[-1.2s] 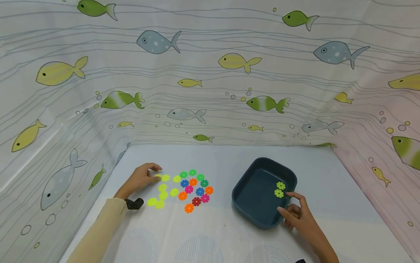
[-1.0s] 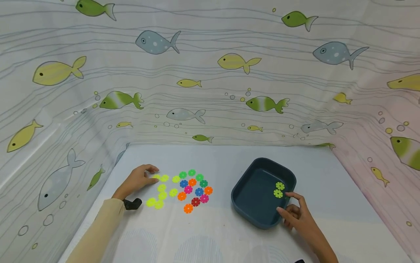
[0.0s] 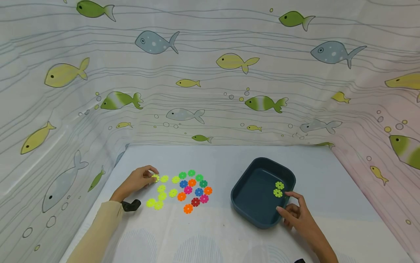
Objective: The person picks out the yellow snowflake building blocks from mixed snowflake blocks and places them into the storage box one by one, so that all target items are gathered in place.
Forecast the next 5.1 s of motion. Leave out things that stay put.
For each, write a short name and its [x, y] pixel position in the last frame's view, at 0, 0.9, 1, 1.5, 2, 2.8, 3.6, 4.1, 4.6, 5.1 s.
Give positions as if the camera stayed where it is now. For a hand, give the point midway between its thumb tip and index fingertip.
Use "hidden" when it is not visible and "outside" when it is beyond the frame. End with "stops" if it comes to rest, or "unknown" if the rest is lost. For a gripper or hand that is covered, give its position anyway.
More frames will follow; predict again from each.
yellow snowflake block: [156, 178] [161, 173] [163, 173] [171, 172] [180, 173] [193, 175] [204, 178] [213, 179] [218, 178] [225, 178]
left hand: [153, 177] [158, 175] [159, 174] [168, 173] [177, 175] [190, 178] [201, 180] [210, 181] [215, 180] [223, 180]

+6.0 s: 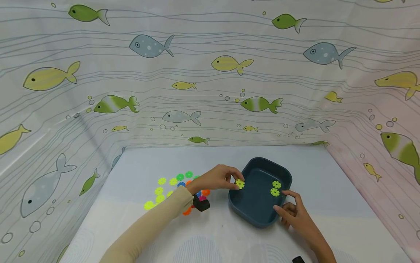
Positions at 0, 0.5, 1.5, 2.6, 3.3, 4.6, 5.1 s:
yellow snowflake block: [240, 184] [250, 185] [263, 191] [272, 200] stops
left hand: [237, 186] [248, 188] [261, 193] [272, 203] [270, 202] [258, 189] [246, 186]

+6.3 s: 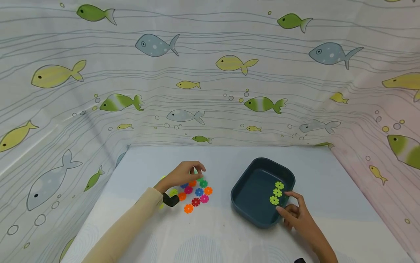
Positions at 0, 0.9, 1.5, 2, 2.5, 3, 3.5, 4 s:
yellow snowflake block: [166, 179] [166, 179] [166, 179] [162, 178] [162, 179] [169, 175] [178, 171] [191, 171]
left hand: [199, 175] [176, 176] [165, 179] [160, 180] [161, 176] [167, 172] [177, 172] [189, 172]

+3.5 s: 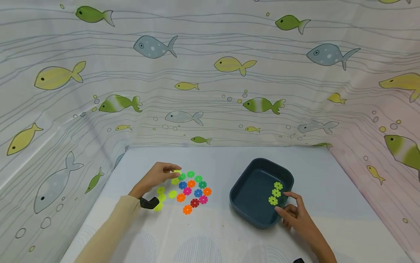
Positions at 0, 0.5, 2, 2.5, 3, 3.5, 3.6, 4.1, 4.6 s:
yellow snowflake block: [177, 172] [189, 172] [213, 172] [221, 174] [226, 177] [234, 181] [235, 182] [242, 184] [248, 191]
left hand: [176, 173] [188, 173] [211, 174] [220, 176] [224, 179] [232, 183] [233, 183] [241, 186] [247, 193]

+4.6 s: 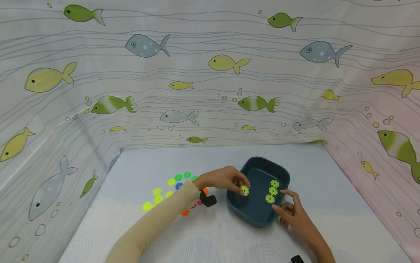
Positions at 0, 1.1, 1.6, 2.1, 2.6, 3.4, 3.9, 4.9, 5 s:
yellow snowflake block: [245, 190] [256, 194] [260, 196] [263, 200] [266, 201] [266, 206] stops
left hand: [243, 192] [255, 196] [259, 199] [262, 203] [265, 204] [265, 207] [265, 207] [254, 192] [252, 190]

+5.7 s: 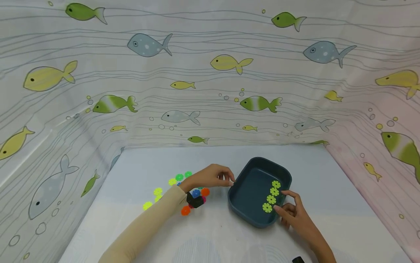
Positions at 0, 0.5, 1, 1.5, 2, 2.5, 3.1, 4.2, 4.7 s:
yellow snowflake block: [158, 191] [158, 191] [158, 191] [158, 191] [158, 191] [158, 191] [157, 190] [162, 184] [170, 181]
left hand: [229, 184] [210, 183] [189, 186] [171, 187] [158, 186] [155, 191] [152, 192] [160, 186] [167, 183]

